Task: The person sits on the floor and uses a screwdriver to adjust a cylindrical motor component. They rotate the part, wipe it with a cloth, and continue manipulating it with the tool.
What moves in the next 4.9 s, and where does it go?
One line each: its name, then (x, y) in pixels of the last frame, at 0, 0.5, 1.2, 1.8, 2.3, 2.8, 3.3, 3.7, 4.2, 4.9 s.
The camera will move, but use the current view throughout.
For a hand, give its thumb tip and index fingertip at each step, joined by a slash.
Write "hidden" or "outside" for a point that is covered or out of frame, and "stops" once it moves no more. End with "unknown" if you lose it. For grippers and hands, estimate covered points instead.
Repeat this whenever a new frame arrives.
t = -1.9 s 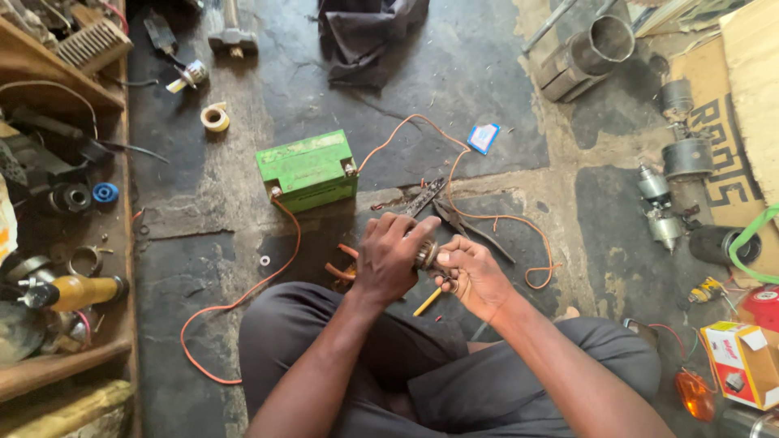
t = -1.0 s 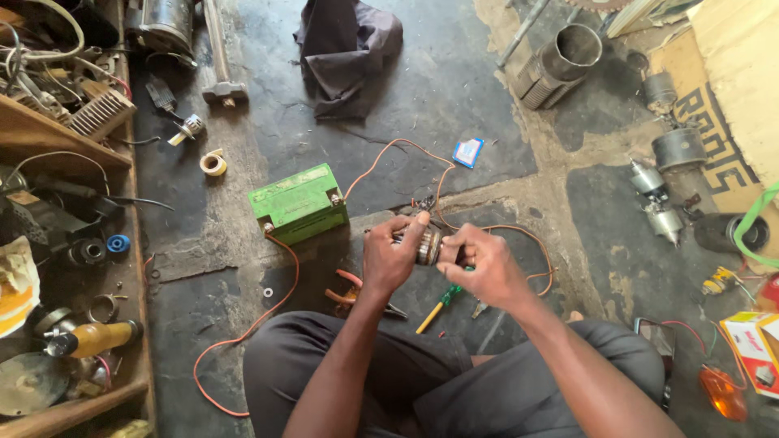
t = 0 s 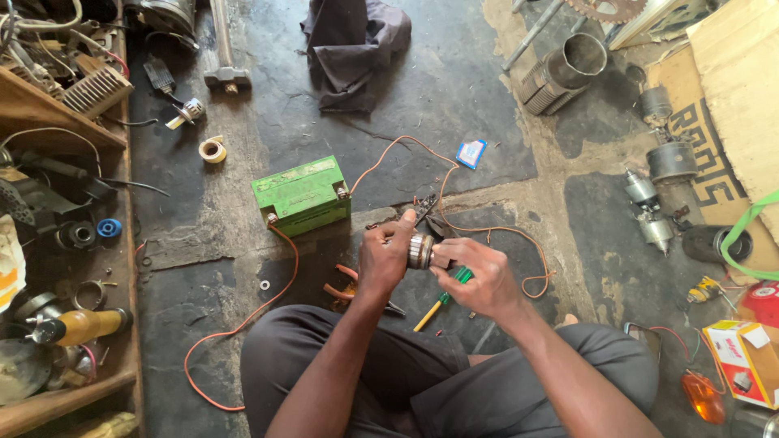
cylindrical metal motor armature: (417, 251) (426, 255) (431, 258) (424, 255) (431, 258) (417, 257) (418, 250) (422, 260) (434, 272) (432, 264)
strip of brown sandpaper: (441, 259) (449, 263) (455, 277) (448, 268) (454, 275) (438, 267) (453, 259) (448, 275) (456, 297) (451, 284)
left hand: (411, 215)/(411, 234) (420, 229)/(419, 227) (423, 232)/(425, 230) (415, 227)/(418, 227) (421, 235)/(422, 233) (405, 222)/(417, 239) (403, 225)/(412, 228) (413, 232)/(415, 234) (435, 257)/(433, 252) (424, 234)/(425, 237)
right hand: (437, 270)/(442, 249) (443, 268)/(445, 254) (458, 249)/(449, 262) (442, 277)/(449, 258) (455, 260)/(454, 257) (433, 276)/(434, 267) (465, 247)/(460, 235) (456, 252)/(443, 261) (456, 272)/(453, 271) (453, 270)/(454, 269)

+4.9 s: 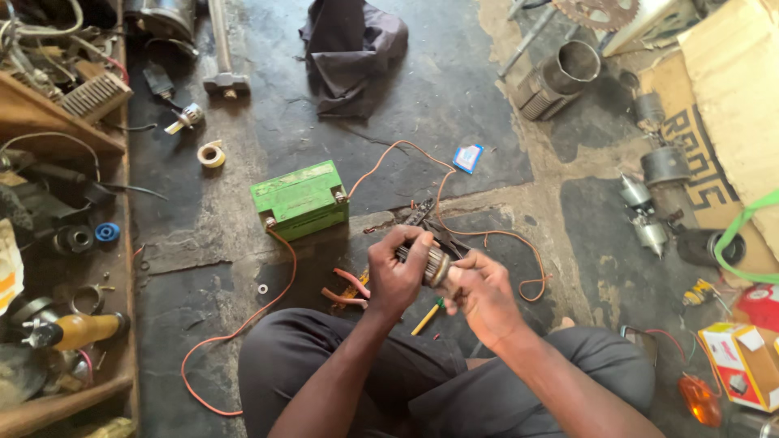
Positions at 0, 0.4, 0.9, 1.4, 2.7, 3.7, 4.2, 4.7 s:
cylindrical metal motor armature: (433, 265) (428, 262) (425, 262) (432, 264) (420, 259) (432, 270) (411, 257) (414, 259)
strip of brown sandpaper: (452, 286) (448, 279) (446, 280) (453, 283) (454, 269) (452, 288) (436, 272) (438, 273)
left hand: (425, 236)/(427, 239) (420, 230)/(424, 237) (416, 228)/(420, 239) (425, 237)/(426, 237) (403, 231)/(408, 234) (421, 242)/(423, 242) (393, 230)/(401, 234) (394, 232)/(400, 235)
right hand: (454, 272)/(454, 271) (444, 281)/(451, 268) (442, 279)/(449, 271) (459, 265)/(453, 266) (465, 258)/(453, 247) (453, 267)/(452, 265) (424, 280)/(436, 262) (430, 277)/(435, 267)

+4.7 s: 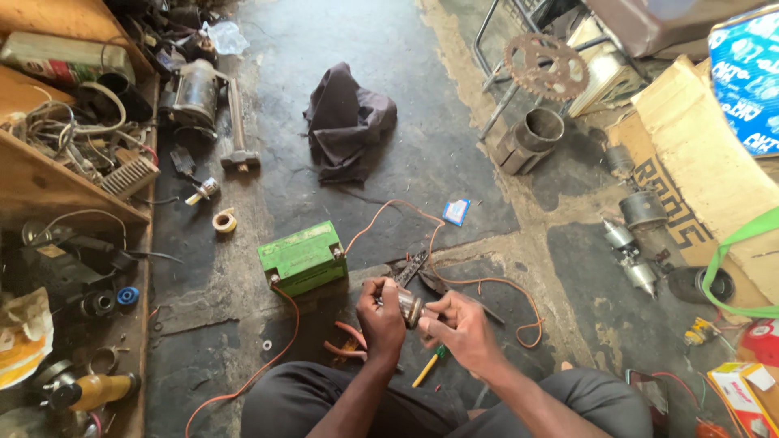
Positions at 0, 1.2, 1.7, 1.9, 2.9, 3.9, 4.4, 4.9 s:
cylindrical metal motor armature: (408, 307) (412, 312) (405, 310) (411, 313) (414, 312) (392, 305) (394, 304) (398, 307)
strip of brown sandpaper: (430, 318) (443, 334) (431, 337) (430, 338) (434, 334) (422, 324) (424, 300) (426, 291)
left hand: (387, 282)/(393, 285) (392, 283)/(399, 286) (386, 282)/(392, 285) (394, 287)/(400, 289) (395, 286)/(402, 288) (368, 278)/(378, 281) (370, 276)/(379, 277) (377, 278)/(384, 281)
right hand: (422, 322)/(427, 312) (438, 304)/(432, 318) (439, 312)/(427, 313) (439, 312)/(430, 315) (436, 317)/(435, 317) (431, 337)/(434, 292) (442, 310)/(432, 295) (456, 307)/(450, 290)

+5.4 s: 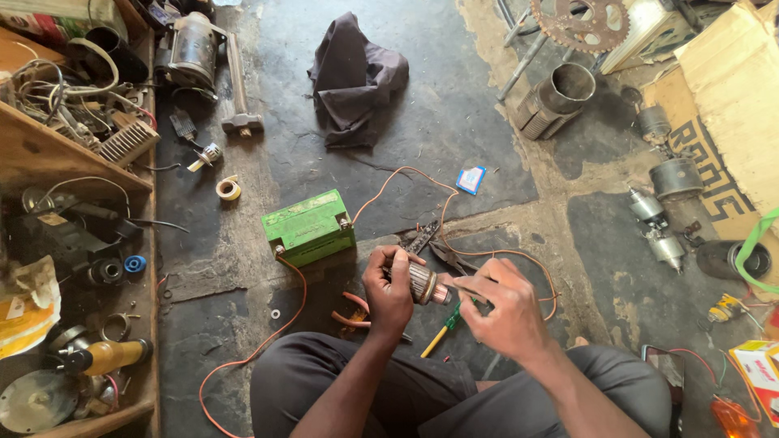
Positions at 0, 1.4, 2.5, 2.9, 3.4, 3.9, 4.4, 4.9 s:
cylindrical metal motor armature: (420, 282) (418, 280) (429, 284) (435, 286) (430, 286) (428, 285) (429, 288) (433, 297)
strip of brown sandpaper: (463, 287) (442, 297) (452, 300) (457, 302) (452, 307) (447, 304) (454, 306) (452, 314)
left hand: (402, 252)/(407, 256) (396, 251)/(403, 254) (408, 255)/(414, 263) (413, 256)/(419, 261) (411, 255)/(418, 266) (407, 252)/(416, 262) (412, 260)/(419, 266) (419, 263)/(423, 272)
right hand: (464, 294)/(458, 279) (439, 307)/(444, 280) (448, 303)/(456, 289) (450, 302)/(460, 290) (441, 311)/(451, 298) (441, 310)/(448, 306) (448, 312)/(445, 294) (439, 322)/(451, 308)

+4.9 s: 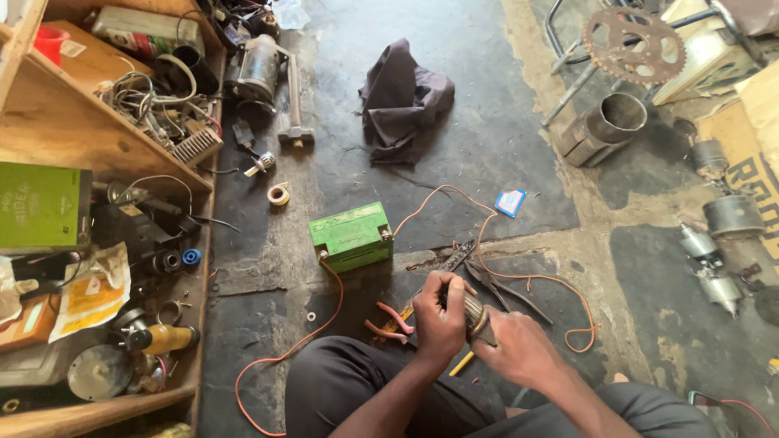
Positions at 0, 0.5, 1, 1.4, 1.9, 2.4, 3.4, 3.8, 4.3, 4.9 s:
cylindrical metal motor armature: (470, 314) (477, 322) (487, 327) (476, 319) (477, 307) (472, 314) (477, 318) (450, 288) (449, 298) (460, 294)
strip of brown sandpaper: (487, 333) (489, 342) (495, 347) (484, 336) (485, 331) (487, 336) (493, 346) (491, 321) (489, 326) (487, 316)
left hand: (457, 280)/(461, 288) (471, 288)/(474, 294) (483, 291)/(484, 300) (464, 280)/(468, 289) (477, 283)/(470, 262) (484, 300)/(469, 287) (492, 320)/(476, 312) (455, 282)/(442, 276) (451, 289)/(445, 276) (471, 287)/(465, 278)
right hand: (473, 340)/(486, 327) (474, 358)/(479, 352) (483, 359)/(483, 354) (472, 351)/(474, 343) (473, 344)/(477, 336) (471, 343)/(475, 340) (498, 356)/(501, 350) (473, 341)/(479, 326) (471, 342)/(478, 308) (479, 322)/(485, 302)

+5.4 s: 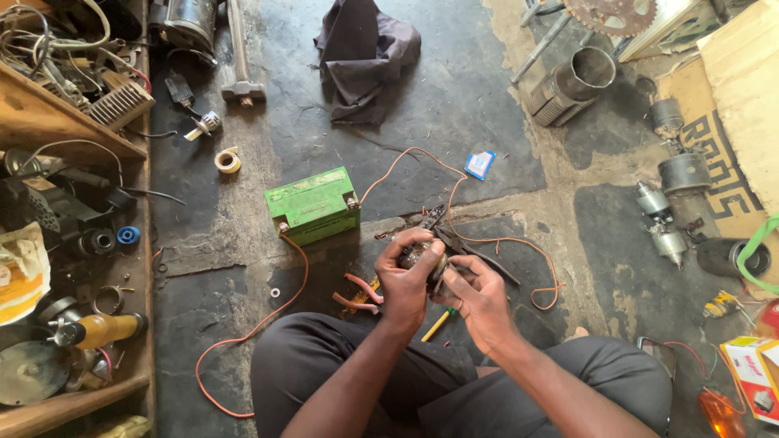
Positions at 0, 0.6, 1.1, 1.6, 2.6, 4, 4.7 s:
cylindrical metal motor armature: (426, 264) (424, 262) (427, 266) (436, 273) (431, 273) (448, 281) (444, 280)
strip of brown sandpaper: (448, 286) (445, 278) (448, 282) (453, 290) (453, 291) (464, 299) (457, 296)
left hand: (438, 248)/(430, 240) (423, 243)/(418, 235) (420, 245)/(417, 240) (439, 257)/(429, 254) (442, 258)/(429, 256) (459, 272)/(446, 272) (460, 273)/(442, 272)
right hand: (451, 273)/(446, 261) (440, 288)/(448, 266) (440, 291)/(451, 276) (459, 277)/(458, 277) (441, 301)/(462, 273) (450, 312)/(457, 314) (447, 304)/(459, 294)

